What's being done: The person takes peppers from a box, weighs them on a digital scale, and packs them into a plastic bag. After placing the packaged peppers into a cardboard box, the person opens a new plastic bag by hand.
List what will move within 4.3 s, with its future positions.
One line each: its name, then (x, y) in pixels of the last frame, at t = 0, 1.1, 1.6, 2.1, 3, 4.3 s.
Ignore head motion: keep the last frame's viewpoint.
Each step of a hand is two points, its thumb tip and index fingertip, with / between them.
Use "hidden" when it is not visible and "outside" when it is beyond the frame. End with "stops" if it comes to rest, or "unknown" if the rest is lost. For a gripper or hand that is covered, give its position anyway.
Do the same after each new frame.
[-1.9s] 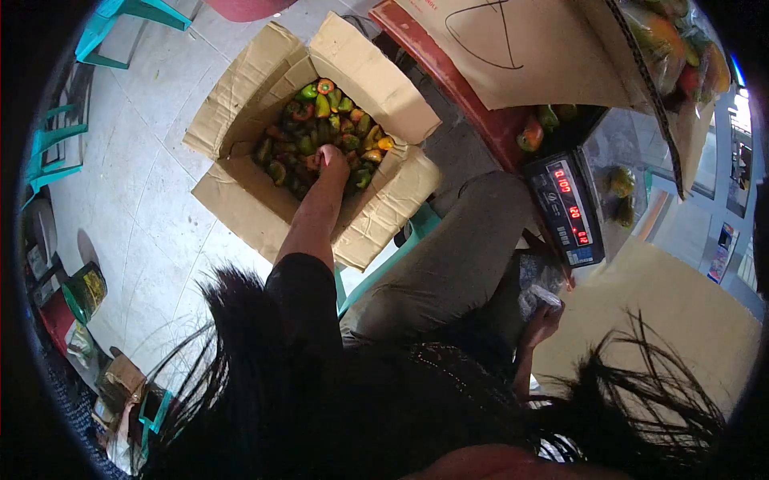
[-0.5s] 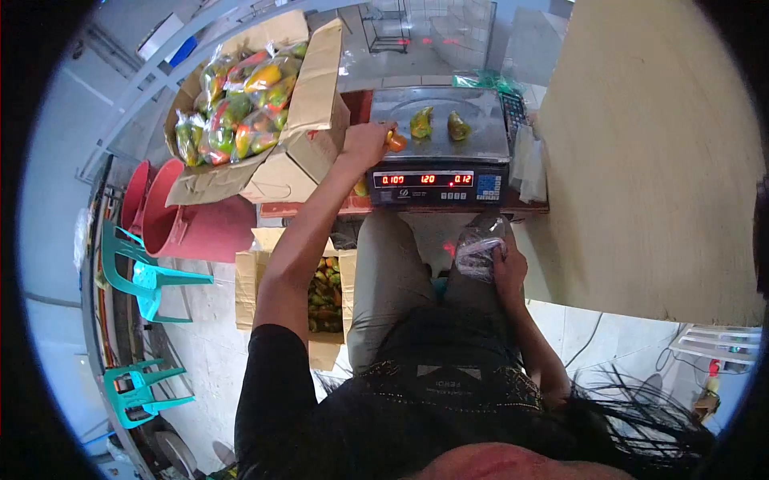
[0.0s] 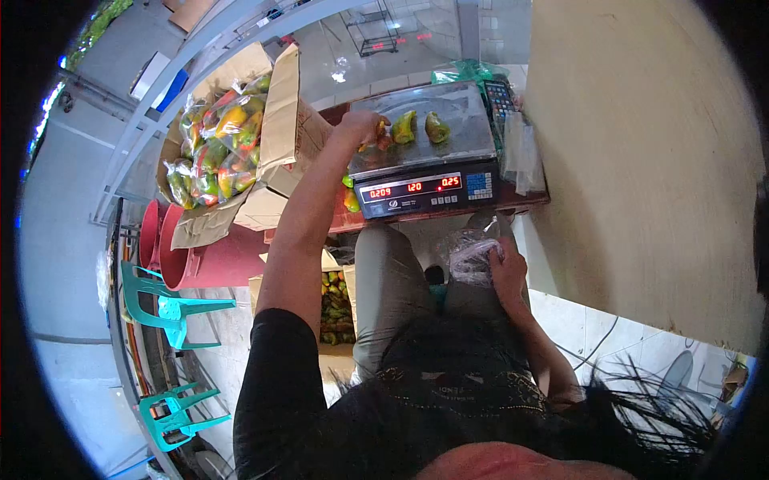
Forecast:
clear plastic bag: (472, 256) (474, 255) (474, 254) (475, 250) (446, 240) (431, 256)
small red pepper: (383, 142) (400, 134) stops
orange pepper: (379, 128) (368, 163) (379, 148) (381, 136) stops
yellow-green pepper: (364, 144) (352, 159) (365, 141) (363, 162) hidden hidden
left hand: (378, 143)/(385, 127) (374, 146)/(365, 147) (380, 130)/(376, 132) (368, 140)/(365, 135) (326, 292)/(319, 291) (416, 262)/(410, 255)
right hand: (494, 249)/(498, 240) (492, 250)/(497, 242) (492, 251)/(498, 241) (492, 251)/(499, 240) (471, 224)/(476, 214) (419, 140)/(413, 112)

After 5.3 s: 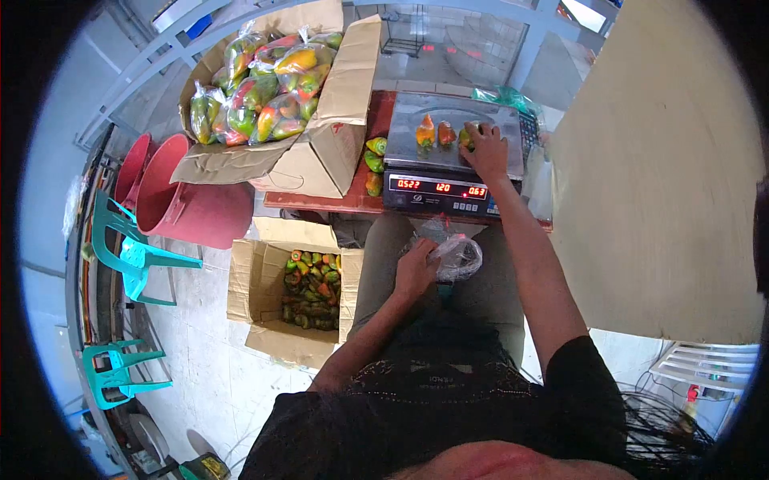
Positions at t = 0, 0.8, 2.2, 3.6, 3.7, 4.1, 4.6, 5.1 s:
clear plastic bag: (452, 250) (452, 247) (451, 226) (437, 239) (439, 234) (437, 217) (488, 259) (477, 251)
light green pepper: (466, 138) (461, 245) (456, 224) hidden hidden hidden hidden hidden
dark green pepper: hidden (473, 273) (470, 251) hidden hidden hidden hidden hidden
small red pepper: (446, 133) (446, 133) (446, 133) hidden hidden (482, 161) hidden hidden
orange pepper: (424, 132) (424, 132) (424, 132) (424, 133) (424, 135) (485, 144) (493, 250) hidden
left hand: (438, 260)/(435, 248) (436, 249)/(436, 234) (459, 258)/(459, 248) (422, 221)/(421, 221) (426, 213)/(425, 214) (430, 196)/(430, 196) (480, 236)/(479, 230) (502, 271)/(502, 264)
right hand: (465, 147)/(469, 123) (479, 250)/(468, 234) (487, 226)/(466, 219) (420, 147)/(424, 125) (422, 146)/(425, 126) (492, 153)/(490, 140) (490, 254)/(480, 245) (505, 252)/(487, 250)

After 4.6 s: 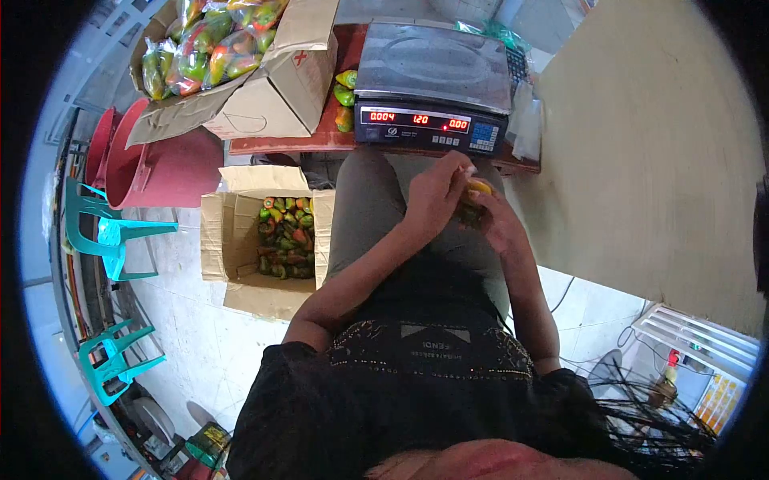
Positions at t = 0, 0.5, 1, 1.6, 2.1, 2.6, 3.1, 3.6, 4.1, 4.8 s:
clear plastic bag: (473, 198) (460, 188) (462, 201) (454, 205) (440, 191) (436, 203) (439, 210) (439, 163) (439, 200) (428, 173)
orange pepper: (478, 187) hidden hidden hidden hidden hidden hidden hidden (456, 222) (454, 180)
left hand: (464, 171)/(462, 165) (489, 212)/(489, 204) (480, 226)/(477, 218) (457, 202)/(453, 196) (477, 211)/(477, 203) (481, 210)/(482, 204) (491, 226)/(493, 219) (418, 140)/(420, 133) (410, 131)/(415, 130) (441, 206)/(429, 143)
right hand: (475, 192)/(464, 182) (491, 191)/(471, 188) (498, 195)/(476, 192) (478, 200)/(465, 193) (453, 201)/(438, 187) (464, 200)/(450, 189) (453, 207)/(448, 192) (456, 203)/(459, 187) (479, 181)/(480, 158) (450, 147)/(453, 127)

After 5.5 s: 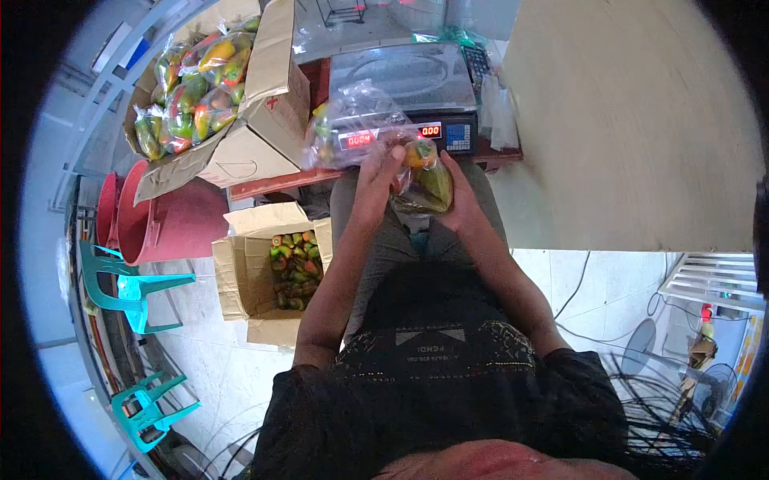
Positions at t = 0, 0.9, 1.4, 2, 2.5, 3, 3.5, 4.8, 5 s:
clear plastic bag: (394, 154) (411, 176) (433, 167) (442, 166) (439, 189) (437, 189) (439, 179) (442, 188) (447, 188)
orange pepper: (416, 154) (427, 172) (434, 182) hidden hidden (438, 205) (429, 199) (430, 208) (428, 211)
left hand: (397, 147)/(403, 136) (413, 170)/(414, 148) (373, 139)/(384, 118) (444, 196)/(433, 161) (432, 179)/(444, 181) (436, 186)/(445, 186) (423, 169)/(426, 163) (421, 147)/(428, 174) (442, 141)/(444, 168)
right hand: (447, 154)/(417, 155) (428, 194)/(428, 166) (441, 140)/(428, 143) (442, 139)/(431, 145) (437, 139)/(425, 141) (458, 132)/(450, 129) (460, 132)/(456, 136) (478, 158)/(478, 146) (495, 151)/(493, 144)

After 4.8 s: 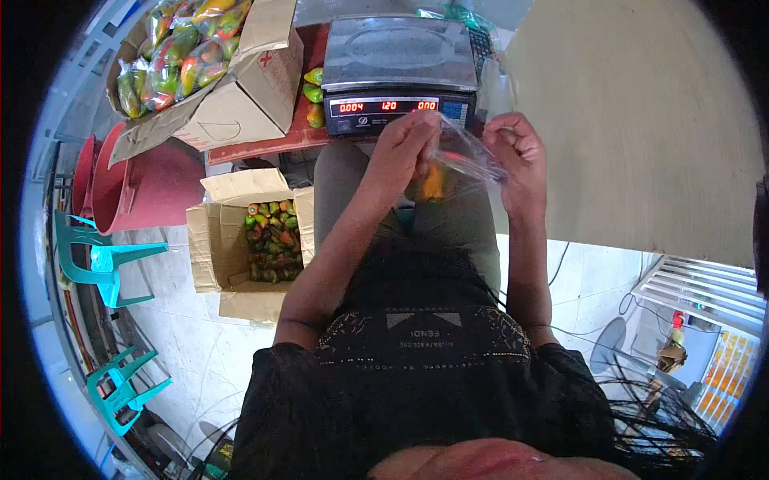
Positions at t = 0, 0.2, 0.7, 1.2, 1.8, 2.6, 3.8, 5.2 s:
clear plastic bag: (447, 162) (453, 162) (420, 176) (422, 186) (423, 188) (422, 194) (419, 153) (475, 123)
orange pepper: (431, 181) (430, 184) (425, 190) (421, 201) (434, 196) hidden (408, 164) hidden
left hand: (430, 117)/(433, 146) (454, 113)/(451, 141) (490, 161)/(486, 162) (506, 190)/(494, 195) (515, 199)/(502, 202) (511, 208)/(503, 208) (412, 104)/(410, 125) (458, 119)/(478, 90)
right hand: (486, 136)/(489, 124) (507, 131)/(507, 124) (458, 177)/(449, 163) (440, 194)/(430, 178) (434, 190)/(421, 172) (423, 203)/(408, 182) (471, 165)/(454, 131) (417, 145)/(422, 116)

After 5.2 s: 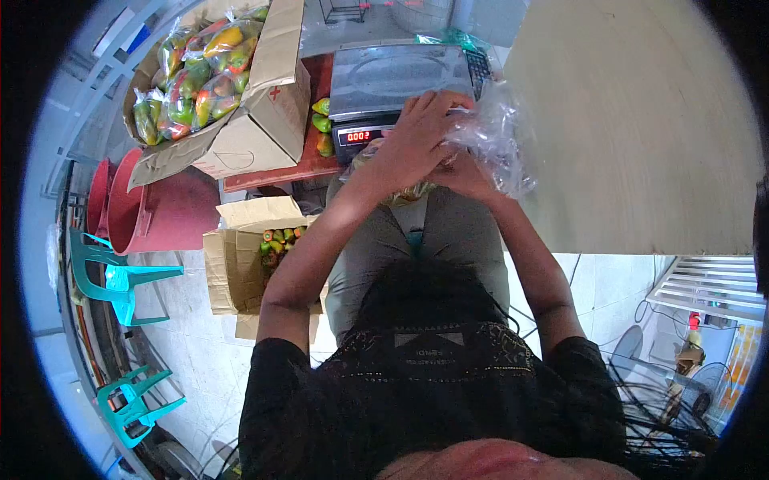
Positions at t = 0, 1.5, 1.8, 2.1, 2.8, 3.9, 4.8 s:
clear plastic bag: (471, 146) (407, 158) (401, 194) (404, 185) (396, 186) (389, 190) (442, 145)
left hand: (453, 144)/(470, 115) (400, 172)/(406, 175) (400, 181)/(401, 174) (406, 189)/(400, 173) (383, 175)/(383, 165) (380, 177)/(380, 170) (417, 128)/(412, 129)
right hand: (419, 170)/(422, 143) (486, 61)/(487, 60) (404, 175)/(390, 160) (417, 164)/(416, 154) (477, 148)/(480, 149) (419, 185)/(422, 174) (409, 167)/(405, 182)

